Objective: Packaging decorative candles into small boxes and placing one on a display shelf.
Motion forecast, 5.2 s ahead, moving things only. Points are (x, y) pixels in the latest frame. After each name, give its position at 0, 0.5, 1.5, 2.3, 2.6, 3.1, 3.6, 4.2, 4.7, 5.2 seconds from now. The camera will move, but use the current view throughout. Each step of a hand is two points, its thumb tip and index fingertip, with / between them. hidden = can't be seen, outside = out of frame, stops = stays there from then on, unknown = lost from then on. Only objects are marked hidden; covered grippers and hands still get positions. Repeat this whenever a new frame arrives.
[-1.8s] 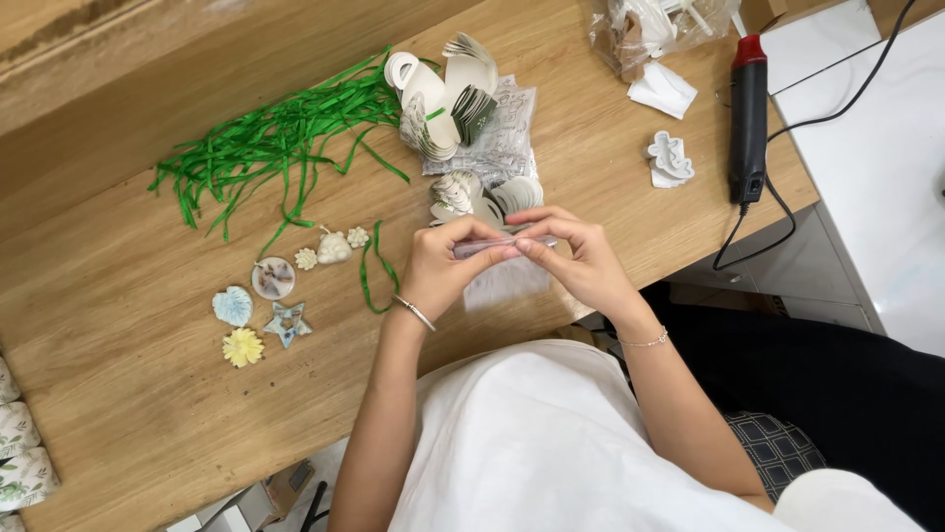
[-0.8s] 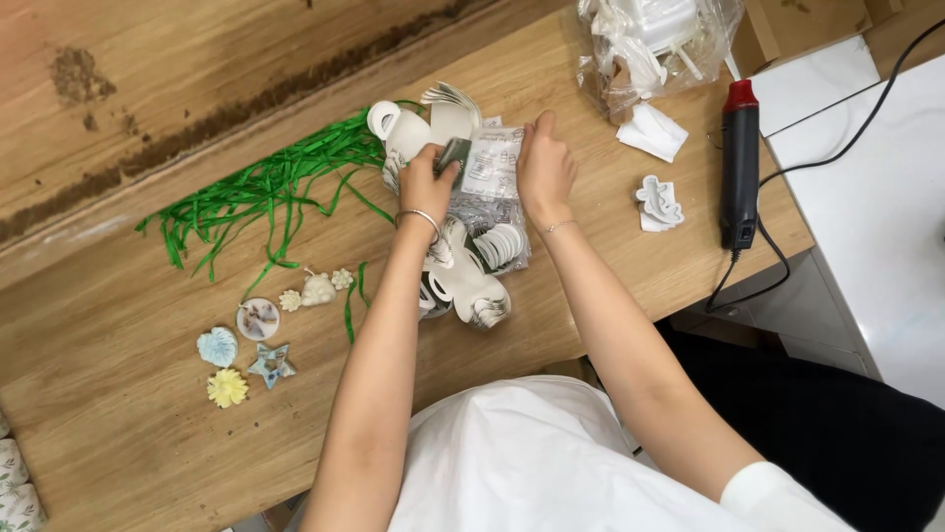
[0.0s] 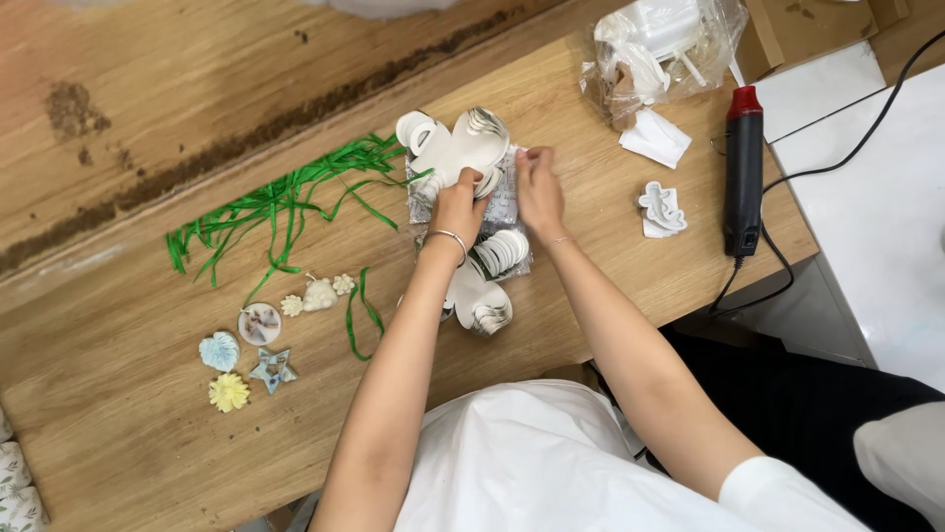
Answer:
leaf-patterned paper gift box: hidden hidden (7, 530) (7, 530) outside (175, 486) (341, 400) (339, 398) (333, 402) (327, 398)
green ribbon: hidden hidden outside outside outside (144, 499) (328, 393) (329, 396) (323, 400) (258, 401)
left hand: (487, 193)/(480, 179) (464, 222)/(427, 168) outside/(118, 526) outside outside (144, 498)/(135, 499) (318, 415)/(312, 414) (316, 406)/(316, 402) (299, 407)/(298, 404) (242, 412)/(210, 387)
right hand: (521, 151)/(532, 155) (585, 199)/(590, 190) (237, 424)/(231, 418) outside/(200, 507) outside/(211, 507) (228, 496)/(228, 469) (355, 396)/(350, 380) (343, 416)/(344, 380) (340, 414)/(348, 381) (333, 417)/(348, 377)

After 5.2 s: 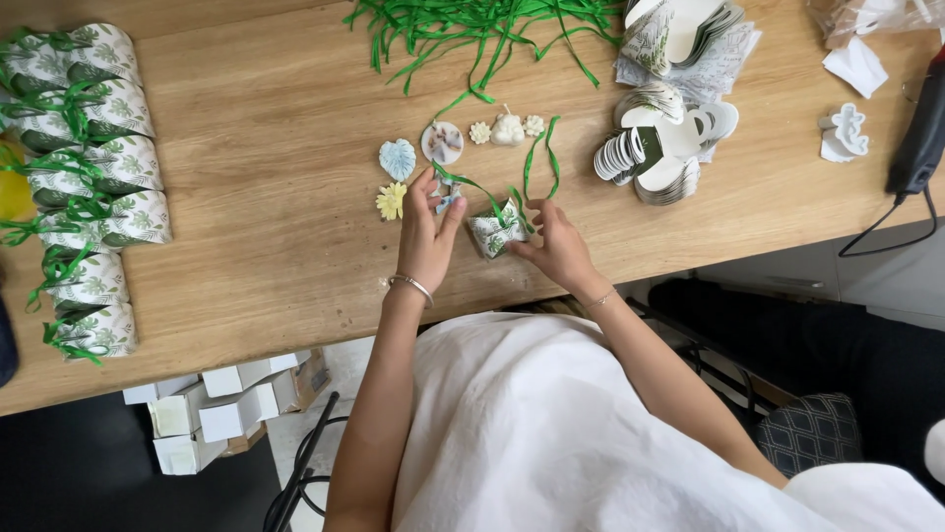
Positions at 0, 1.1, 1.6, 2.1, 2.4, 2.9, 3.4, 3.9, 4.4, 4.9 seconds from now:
leaf-patterned paper gift box: (499, 231) (508, 224) (515, 225) (528, 217) (523, 227) (520, 224) (516, 229) (516, 229) (515, 227) (511, 236)
green ribbon: (480, 194) (500, 210) (509, 215) (529, 216) (531, 218) (571, 210) (568, 176) outside hidden hidden
left hand: (462, 201)/(432, 172) (502, 235)/(501, 230) (506, 229)/(500, 227) (521, 234)/(513, 231) (529, 242)/(516, 237) (514, 233)/(505, 230) (538, 187)/(538, 182) (415, 10)/outside (514, 202)/(485, 170) (517, 262)/(497, 224)
right hand: (510, 246)/(531, 212) (507, 232)/(516, 224) (522, 236)/(531, 237) (545, 237)/(549, 241) (543, 239)/(548, 239) (608, 201)/(609, 200) (586, 171)/(577, 162) (585, 1)/outside (541, 150)/(534, 133) (514, 250)/(519, 216)

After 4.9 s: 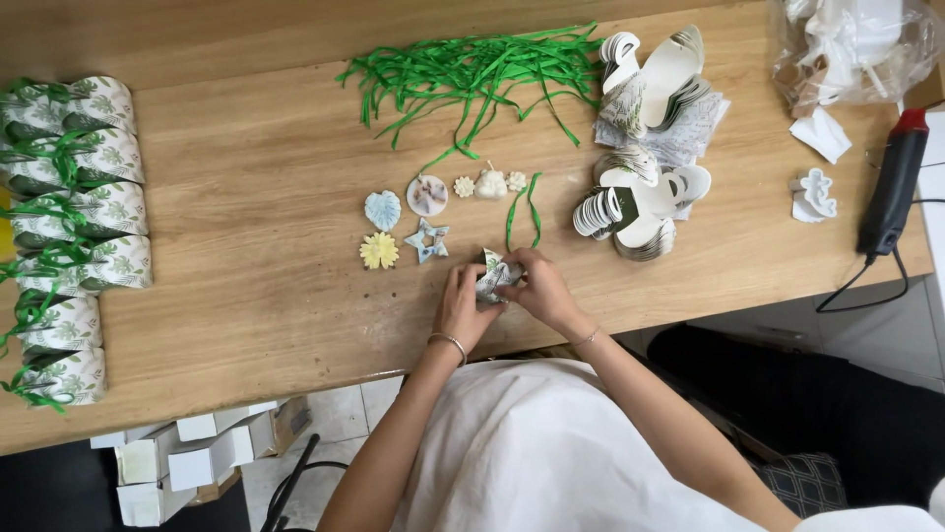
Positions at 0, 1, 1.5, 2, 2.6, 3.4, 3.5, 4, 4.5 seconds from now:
leaf-patterned paper gift box: (496, 278) (485, 270) (477, 273) (494, 278) (492, 284) stops
white bear-shaped candle: hidden hidden hidden (488, 280) (483, 274) (495, 248) (489, 242) (470, 235) (470, 232)
clear plastic bag with printed slip: hidden hidden hidden (488, 280) (484, 277) (502, 240) (502, 238) (484, 234) (485, 230)
left hand: (502, 304)/(483, 265) (474, 296)/(464, 279) (471, 302)/(467, 271) (494, 316)/(462, 250) (476, 313)/(454, 247) (488, 237)/(490, 234) (480, 227)/(485, 225) (474, 227)/(459, 225) (469, 219)/(452, 228)
right hand: (499, 292)/(505, 258) (490, 294)/(484, 261) (483, 276)/(493, 260) (546, 257)/(542, 246) (472, 293)/(494, 255) (524, 247)/(524, 218) (523, 233)/(529, 220) (507, 223)/(530, 219) (526, 218)/(554, 207)

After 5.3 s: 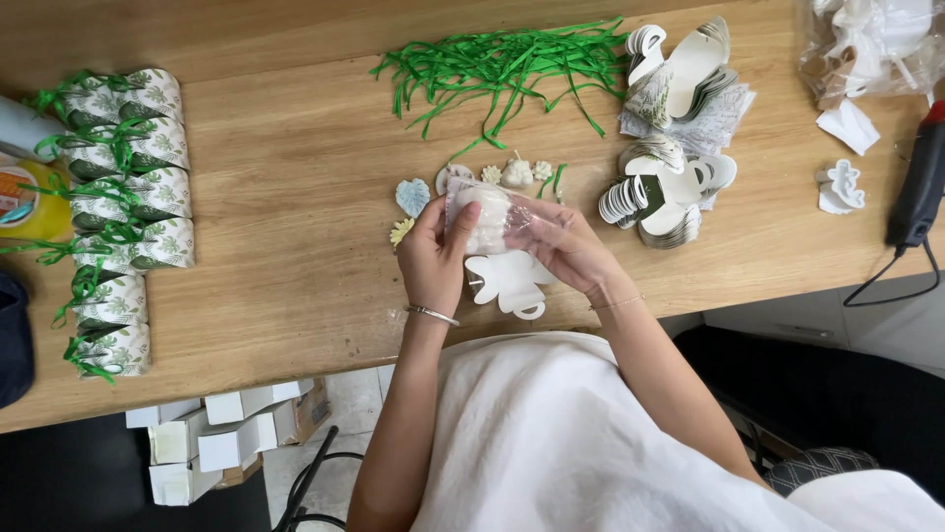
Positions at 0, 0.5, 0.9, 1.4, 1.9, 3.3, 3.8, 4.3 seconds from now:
white bear-shaped candle: (486, 220) (478, 228) (467, 217) (514, 189) (522, 178) (492, 181) (519, 179) (505, 211)
clear plastic bag with printed slip: (499, 219) (486, 227) (438, 224) (352, 251) (349, 295) (368, 294) (371, 291) (399, 297)
left hand: (474, 204)/(468, 199) (449, 215)/(453, 217) (408, 216)/(414, 225) (315, 246)/(332, 260) (319, 289)/(334, 301) (344, 286)/(353, 294) (344, 290)/(353, 301) (364, 292)/(370, 307)
right hand: (528, 220)/(507, 200) (506, 232)/(499, 218) (499, 222)/(488, 206) (550, 183)/(517, 165) (530, 197)/(516, 153) (501, 189)/(482, 165) (513, 192)/(522, 182) (505, 221)/(512, 197)

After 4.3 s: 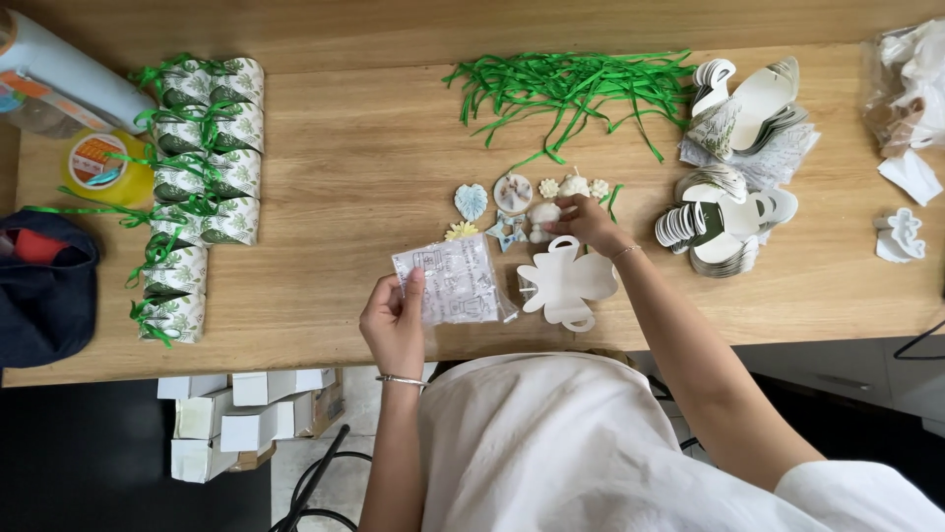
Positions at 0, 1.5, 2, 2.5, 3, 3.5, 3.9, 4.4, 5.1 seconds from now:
white bear-shaped candle: (545, 220) (524, 219) stops
clear plastic bag with printed slip: (450, 281) (640, 198) (676, 220) (720, 239) (716, 242) (715, 245) (725, 210) (726, 200) (856, 193)
left hand: (416, 273)/(418, 290) (616, 225)/(608, 221) (683, 211)/(658, 151) (692, 214)/(677, 215) (706, 214)/(687, 216) (712, 217)/(702, 213) (681, 169)/(655, 139) (695, 212)/(683, 203) (730, 153)/(715, 166)
right hand: (546, 229)/(554, 207) (661, 239)/(653, 230) (679, 230)/(672, 221) (739, 201)/(741, 195) (713, 214)/(711, 196) (713, 205)/(705, 206) (747, 178)/(743, 186) (799, 170)/(846, 161) (862, 184)/(866, 182)

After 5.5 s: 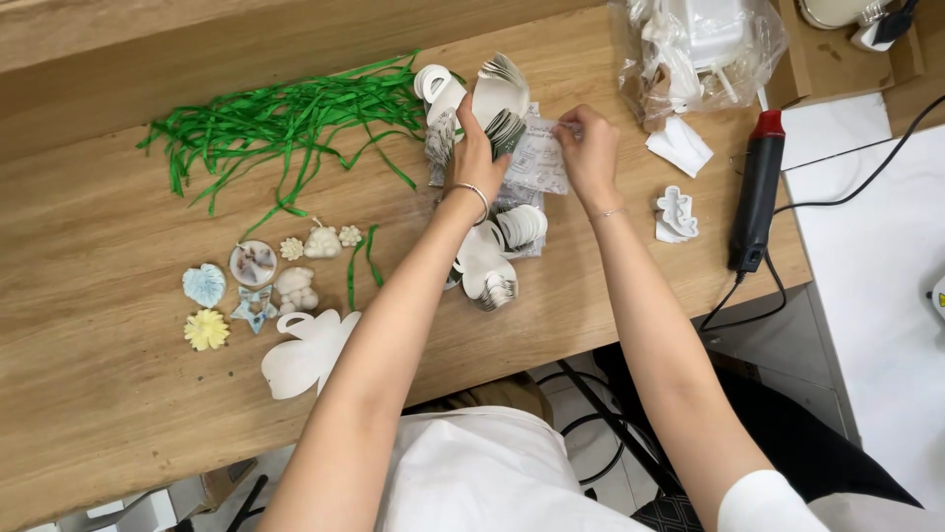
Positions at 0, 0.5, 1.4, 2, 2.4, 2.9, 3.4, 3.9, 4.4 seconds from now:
leaf-patterned paper gift box: (312, 355) (312, 355) (312, 355) (325, 360) (330, 359) (627, 316) (483, 314) (476, 267) (460, 281)
clear plastic bag with printed slip: (533, 155) (526, 157) (517, 166) stops
left hand: (508, 153)/(466, 94) (512, 155)/(505, 138) (411, 261)/(390, 224) (284, 404)/(285, 381) (257, 433)/(262, 398) (449, 349)/(457, 315) (415, 318)/(419, 297) (415, 306)/(426, 294) (371, 349)/(381, 327)
right hand: (557, 126)/(563, 120) (538, 133)/(551, 124) (566, 246)/(575, 237) (332, 422)/(292, 388) (322, 473)/(301, 385) (563, 326)/(575, 316) (483, 335)/(441, 320) (475, 335)/(459, 282) (451, 304)/(452, 260)

